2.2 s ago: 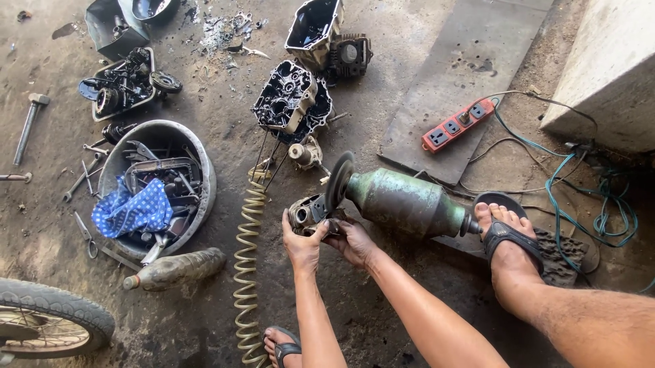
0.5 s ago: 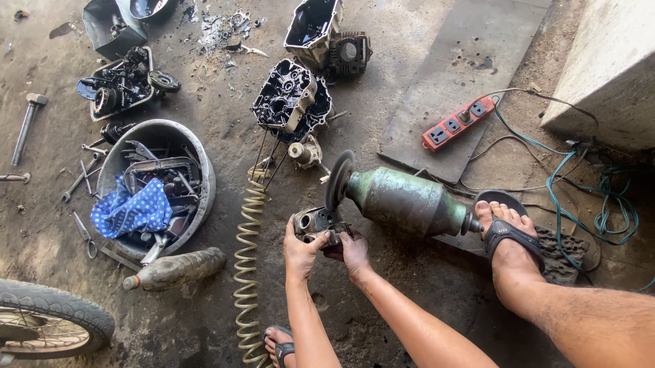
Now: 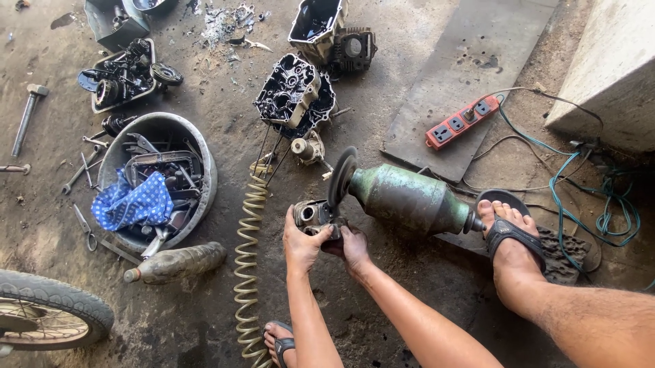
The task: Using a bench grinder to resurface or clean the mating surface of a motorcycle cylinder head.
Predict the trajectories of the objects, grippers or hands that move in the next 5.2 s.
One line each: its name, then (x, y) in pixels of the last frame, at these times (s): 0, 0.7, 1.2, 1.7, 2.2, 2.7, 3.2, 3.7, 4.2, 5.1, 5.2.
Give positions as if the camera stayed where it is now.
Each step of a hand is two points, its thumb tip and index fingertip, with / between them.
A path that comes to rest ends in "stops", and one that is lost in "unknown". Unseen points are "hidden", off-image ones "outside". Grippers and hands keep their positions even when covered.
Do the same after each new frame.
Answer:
finned metal motorcycle cylinder head: (314, 217) (325, 228) (321, 224) (321, 218) (320, 225) (329, 232) (329, 227) (331, 224) (333, 223) (335, 234) (336, 231)
left hand: (335, 229)/(294, 207) (338, 247)/(300, 215) (331, 231)/(304, 207) (332, 218)/(309, 201) (327, 232)/(308, 206) (314, 216)/(312, 209) (309, 207)/(321, 211) (309, 207)/(321, 206) (313, 202)/(324, 209) (318, 212)/(327, 222) (319, 209)/(328, 219)
right hand: (340, 225)/(335, 229) (337, 230)/(343, 212) (338, 217)/(337, 213) (339, 211)/(332, 213) (332, 225)/(336, 219) (332, 231)/(342, 236) (335, 232)/(342, 243) (336, 230)/(346, 244) (341, 229)/(349, 242) (343, 234)/(350, 249) (343, 233)/(350, 249)

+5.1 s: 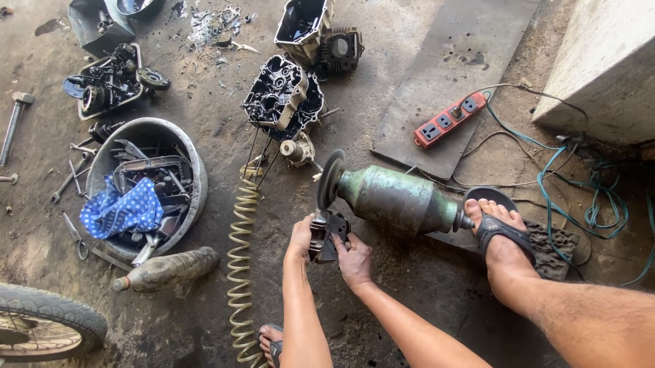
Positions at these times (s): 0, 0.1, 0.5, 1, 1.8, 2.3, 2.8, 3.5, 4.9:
left hand: (310, 214)/(320, 223) (311, 211)/(321, 220) (313, 215)/(318, 214) (312, 221)/(305, 220) (301, 221)/(294, 221) (310, 228)/(301, 216) (308, 234)/(304, 231) (318, 216)/(316, 219) (304, 218)/(310, 217)
right hand: (335, 235)/(342, 251) (335, 235)/(342, 250) (340, 239)/(344, 253) (338, 229)/(342, 243) (333, 233)/(334, 245) (344, 238)/(330, 246) (327, 247)/(330, 237) (331, 219)/(326, 231) (319, 237)/(336, 220)

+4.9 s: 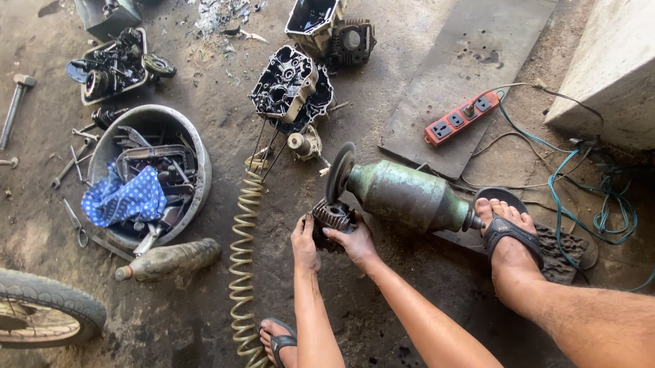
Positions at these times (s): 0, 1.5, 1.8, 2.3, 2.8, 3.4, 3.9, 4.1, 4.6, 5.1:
finned metal motorcycle cylinder head: (333, 222) (317, 224) (311, 222) (326, 231) (336, 227) (333, 227) (333, 228) (330, 227) (342, 218) (328, 224)
left hand: (308, 214)/(314, 214) (292, 222)/(302, 220) (286, 224)/(299, 222) (299, 233)/(308, 222) (319, 224)/(322, 217) (308, 221)/(318, 216) (307, 225)/(318, 217) (304, 229)/(316, 218) (322, 214)/(321, 206) (305, 216)/(308, 212)
right hand: (323, 234)/(339, 217) (311, 235)/(330, 214) (301, 240)/(323, 209) (313, 253)/(340, 217) (322, 246)/(347, 223) (324, 242)/(342, 222) (315, 246)/(345, 221) (313, 249)/(344, 218) (329, 231)/(341, 218) (324, 230)/(331, 223)

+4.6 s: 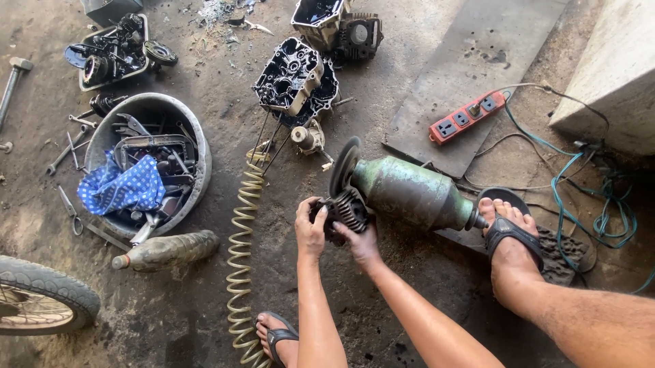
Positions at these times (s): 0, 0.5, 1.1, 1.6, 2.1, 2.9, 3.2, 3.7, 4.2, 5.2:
finned metal motorcycle cylinder head: (344, 215) (330, 220) (333, 224) (323, 251) (331, 239) (334, 227) (332, 222) (335, 220) (338, 225) (327, 221)
left hand: (325, 209)/(323, 201) (307, 211)/(310, 207) (306, 216)/(316, 219) (301, 231)/(313, 219) (305, 216)/(324, 209) (305, 217)/(324, 211) (303, 214)/(323, 207) (311, 199)/(325, 214) (313, 208)/(329, 211) (298, 210)/(316, 206)
right hand: (330, 227)/(343, 214) (326, 226)/(333, 219) (317, 239)/(347, 224) (345, 221)/(345, 217) (349, 217)/(338, 220) (361, 209)/(350, 213) (356, 200)/(348, 211) (363, 197)/(343, 206) (366, 210)/(351, 213) (357, 205)/(343, 205)

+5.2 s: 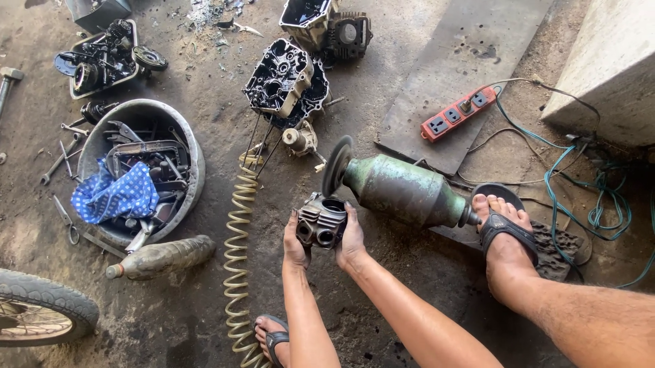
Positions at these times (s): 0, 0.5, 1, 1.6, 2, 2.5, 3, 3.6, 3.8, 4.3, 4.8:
left hand: (292, 212)/(310, 207) (301, 199)/(312, 206) (303, 192)/(313, 202) (291, 218)/(302, 209) (300, 222)/(298, 212) (306, 216)/(314, 212) (297, 211)/(309, 208) (299, 196)/(305, 199) (301, 193)/(305, 196) (302, 194)/(304, 196) (299, 203)/(300, 193)
right hand: (351, 205)/(338, 204) (352, 202)/(334, 204) (352, 197)/(333, 202) (346, 205)/(335, 207) (342, 219)/(344, 223) (342, 215)/(343, 213) (337, 214)/(339, 214) (332, 209)/(333, 214) (332, 209)/(331, 213) (331, 210)/(330, 215) (329, 215)/(331, 213)

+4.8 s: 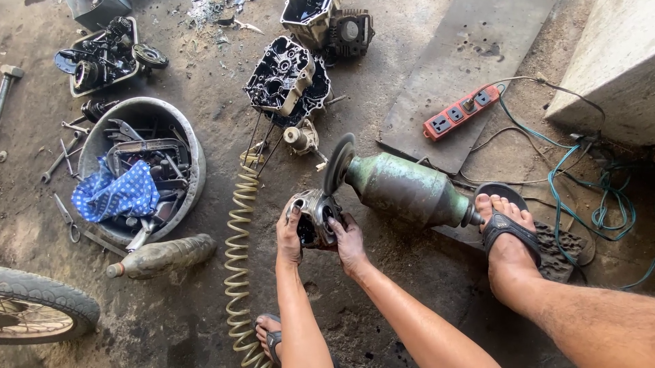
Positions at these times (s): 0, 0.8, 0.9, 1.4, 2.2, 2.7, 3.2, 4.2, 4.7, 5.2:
finned metal motorcycle cylinder head: (315, 219) (318, 217) (316, 215) (309, 211) (312, 203) (313, 203) (308, 204) (325, 214) (327, 219) (322, 235)
left hand: (299, 204)/(301, 194) (294, 200)/(307, 201) (291, 201)/(307, 200) (283, 208)/(296, 200) (293, 196)/(308, 196) (294, 195)/(313, 196) (288, 192)/(304, 198) (302, 202)/(314, 210) (311, 200)/(318, 218) (311, 216)/(319, 230)
right hand: (330, 216)/(332, 214) (332, 210)/(334, 216) (332, 208)/(333, 215) (312, 223)/(322, 210) (315, 214)/(322, 201) (314, 216)/(321, 202) (308, 218)/(318, 204) (324, 226)/(335, 214) (331, 216)/(337, 222) (343, 217)/(341, 217)

